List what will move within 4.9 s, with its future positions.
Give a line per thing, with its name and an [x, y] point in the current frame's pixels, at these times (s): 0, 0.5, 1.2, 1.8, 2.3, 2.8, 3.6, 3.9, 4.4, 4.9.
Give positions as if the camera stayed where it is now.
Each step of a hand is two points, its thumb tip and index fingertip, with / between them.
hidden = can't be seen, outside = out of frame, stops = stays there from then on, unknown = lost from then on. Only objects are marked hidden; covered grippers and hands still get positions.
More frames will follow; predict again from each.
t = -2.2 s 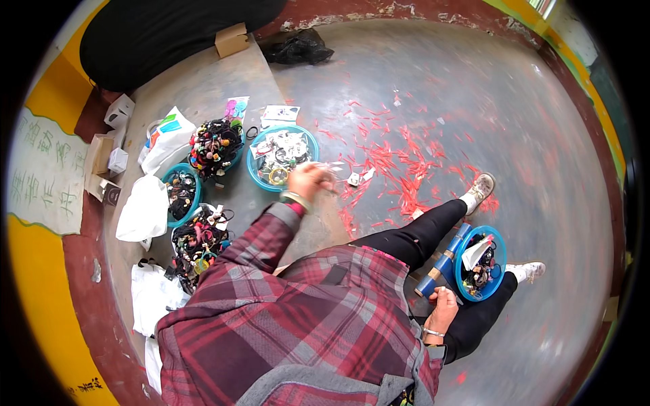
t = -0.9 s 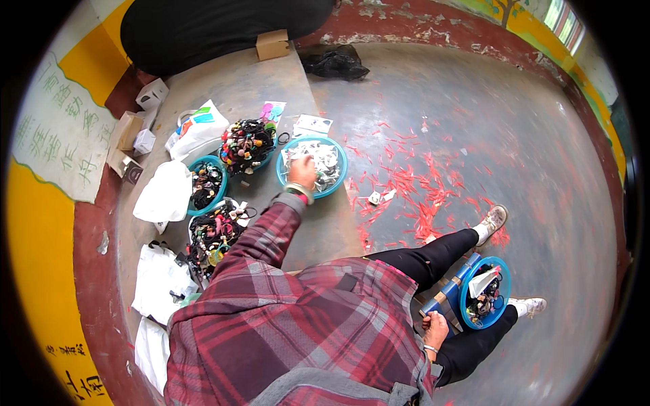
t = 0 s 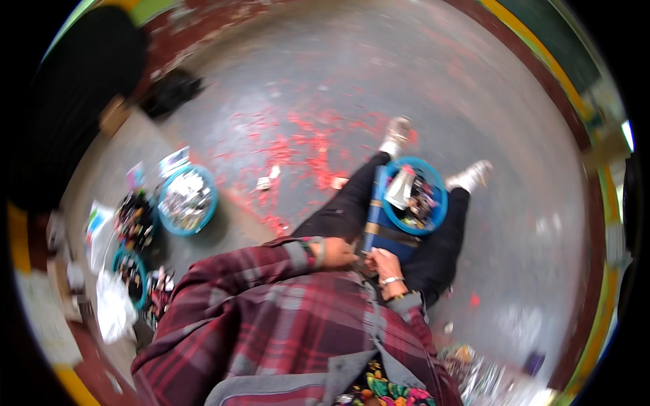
stack of clear plastic bags with red strips: [400, 188] [400, 188] [403, 191] [433, 193] [397, 229] [387, 231] [377, 231] stops
left hand: [354, 256]/[345, 259] [351, 245]/[342, 257] [352, 242]/[342, 254] [351, 240]/[342, 253] [363, 207]/[374, 219] [379, 232]/[378, 232] [363, 236]/[372, 214] [364, 235]/[367, 212] [364, 231]/[367, 229] [365, 227]/[361, 223]
right hand: [374, 248]/[369, 256] [429, 230]/[425, 230] [400, 215]/[408, 199] [440, 206]/[435, 201] [421, 227]/[406, 218] [398, 223]/[393, 215] [385, 224]/[381, 216] [384, 225]/[378, 218] [392, 225]/[386, 220] [388, 228]/[384, 226]

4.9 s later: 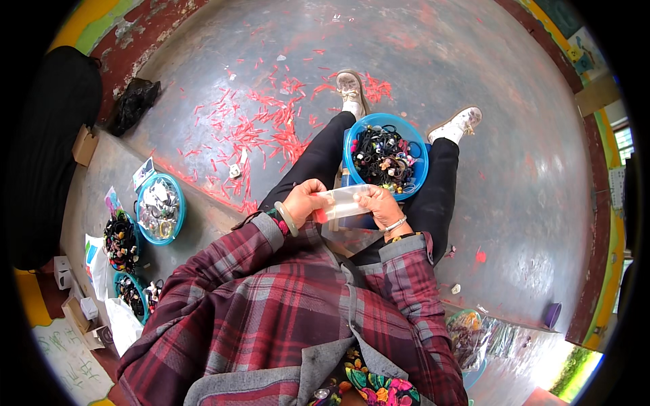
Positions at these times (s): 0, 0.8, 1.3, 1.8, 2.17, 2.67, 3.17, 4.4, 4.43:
stack of clear plastic bags with red strips: [341, 203] [341, 205] [344, 201] [356, 186] [362, 187] [360, 187] [359, 189] [372, 138] [374, 137]
left hand: [331, 200]/[326, 195] [330, 202]/[321, 193] [334, 200]/[333, 189] [303, 192]/[314, 190] [269, 187]/[280, 177] [201, 236]/[206, 227] [208, 203]/[217, 207] [372, 127]/[370, 124] [373, 128]/[370, 125]
right hand: [357, 196]/[353, 194] [359, 196]/[354, 193] [361, 196]/[357, 192] [376, 184]/[375, 183] [382, 184]/[381, 181] [381, 184]/[380, 181] [378, 188]/[378, 183] [374, 186]/[368, 182] [374, 186]/[367, 182]

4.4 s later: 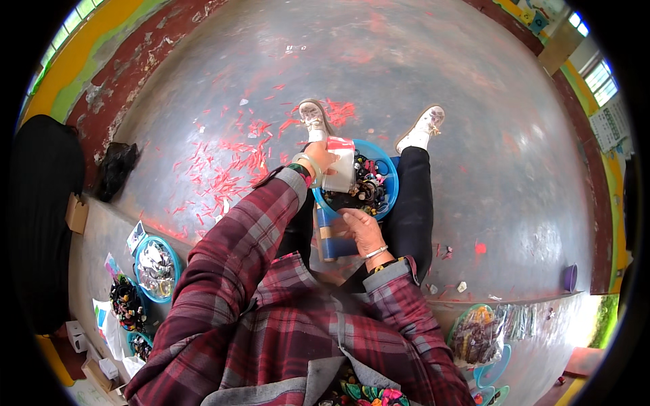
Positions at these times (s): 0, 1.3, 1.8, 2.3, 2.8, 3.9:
stack of clear plastic bags with red strips: [339, 165] [336, 200] [334, 182] [341, 168] stops
single clear plastic bag with red strip: hidden hidden [372, 183] [372, 184] [358, 199] [336, 219]
left hand: [336, 157]/[334, 153] [329, 194]/[330, 190] [328, 173]/[331, 170] [333, 161]/[331, 154] [351, 198]/[352, 198] [328, 224]/[333, 226]
right hand: [346, 214]/[340, 211] [359, 205]/[357, 208] [381, 199]/[375, 198] [382, 199]/[377, 198] [356, 213]/[357, 207] [347, 231]/[344, 231]

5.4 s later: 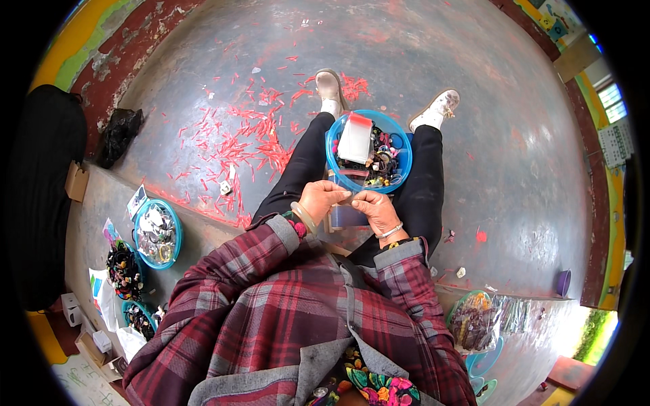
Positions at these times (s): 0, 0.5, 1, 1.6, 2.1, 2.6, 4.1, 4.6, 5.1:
single clear plastic bag with red strip: [351, 188] [348, 193] [360, 185] [350, 186] [346, 198] [342, 221] [345, 216] [343, 221] [349, 225]
left hand: [347, 191]/[345, 193] [349, 192]/[337, 196] [347, 189]/[342, 185] [353, 198]/[353, 196] [343, 197]/[347, 198] [335, 222]/[335, 220] [333, 210]/[330, 210] [336, 214]/[334, 213] [342, 222]/[349, 215]
right hand: [354, 203]/[353, 201] [352, 206]/[350, 202] [357, 198]/[362, 200] [357, 202]/[363, 206] [351, 210]/[355, 201] [352, 219]/[352, 212] [362, 217]/[355, 219] [363, 214]/[352, 217] [363, 215]/[348, 222]

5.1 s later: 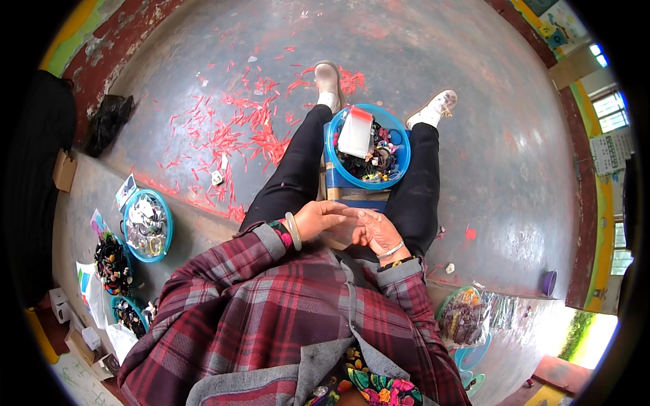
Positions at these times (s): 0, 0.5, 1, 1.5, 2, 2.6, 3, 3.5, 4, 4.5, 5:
single clear plastic bag with red strip: [347, 219] [350, 217] [345, 212] [342, 210] [338, 205] [340, 208] [339, 209] [345, 222] [346, 227] [351, 222] [345, 216]
hair tie with yellow beads: hidden hidden hidden hidden hidden [372, 178] [379, 178] [372, 224] [360, 226] [355, 220] [351, 213]
left hand: [340, 216]/[347, 209] [339, 211]/[347, 206] [330, 197]/[342, 199] [338, 206]/[342, 195] [331, 200]/[337, 200] [329, 196]/[336, 197] [324, 197]/[334, 199] [339, 208]/[349, 214] [348, 221]/[349, 220] [350, 212]/[353, 216] [340, 201]/[350, 209]
right hand: [363, 210]/[346, 217] [366, 207]/[345, 214] [360, 214]/[350, 208] [350, 216]/[348, 210] [338, 222]/[335, 217] [399, 180]/[395, 174] [402, 182]/[403, 180] [392, 229]/[389, 223] [376, 230]/[376, 226] [360, 218]/[363, 217] [364, 213]/[361, 203]

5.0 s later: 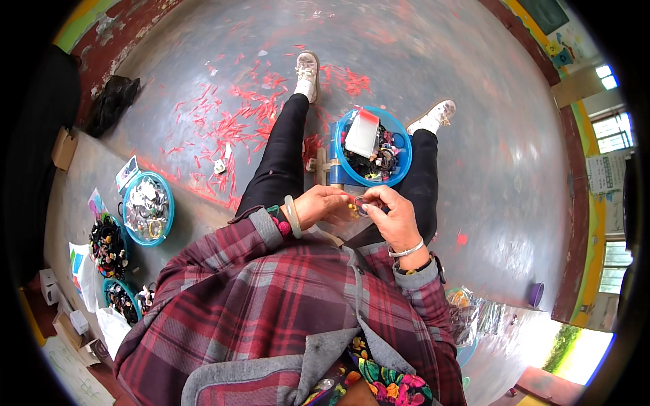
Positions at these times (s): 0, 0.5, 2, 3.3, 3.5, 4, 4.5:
single clear plastic bag with red strip: [350, 209] [353, 213] [358, 201] [360, 202] [363, 200] [358, 203] [354, 205]
hair tie with yellow beads: [356, 207] [354, 213] hidden [356, 208] [358, 209] [349, 211] [345, 214]
left hand: [346, 196]/[355, 203] [351, 202]/[359, 209] [354, 188]/[367, 190] [353, 186]/[365, 189] [355, 192]/[362, 193] [353, 193]/[356, 199] [350, 196]/[354, 197]

